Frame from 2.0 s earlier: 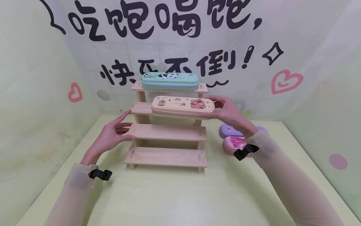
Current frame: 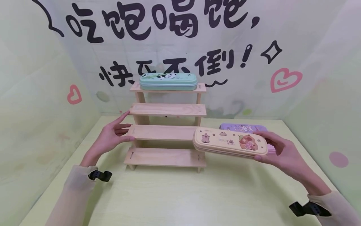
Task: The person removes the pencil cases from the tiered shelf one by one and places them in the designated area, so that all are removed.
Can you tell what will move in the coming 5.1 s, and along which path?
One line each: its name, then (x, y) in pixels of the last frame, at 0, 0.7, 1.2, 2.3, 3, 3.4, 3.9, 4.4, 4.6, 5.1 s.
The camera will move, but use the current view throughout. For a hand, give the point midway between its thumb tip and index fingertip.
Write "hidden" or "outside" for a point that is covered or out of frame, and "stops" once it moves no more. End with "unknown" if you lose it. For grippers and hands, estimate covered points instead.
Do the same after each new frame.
cream cartoon pencil case: (230, 143) (251, 155) (259, 163) stops
right hand: (256, 145) (279, 158) (284, 165) (284, 162) (283, 162) (283, 163) (283, 163) (283, 163) (283, 163) (287, 158)

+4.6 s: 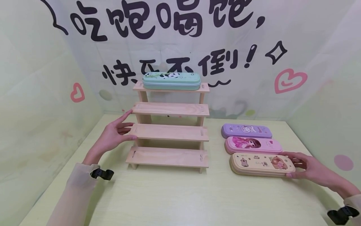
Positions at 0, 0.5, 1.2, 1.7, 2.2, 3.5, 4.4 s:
right hand: (286, 164) (291, 160) (263, 136) (233, 115) (216, 96) (192, 78) (194, 79)

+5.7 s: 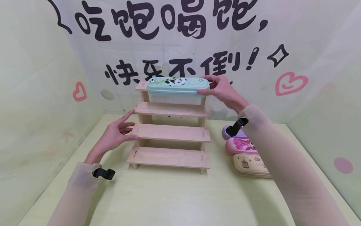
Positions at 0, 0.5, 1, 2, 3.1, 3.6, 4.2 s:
mint green panda pencil case: (178, 86) (186, 93) (199, 107) (230, 136) (265, 169) (277, 184) (278, 189)
right hand: (200, 85) (210, 93) (223, 108) (255, 141) (294, 173) (306, 185) (308, 191)

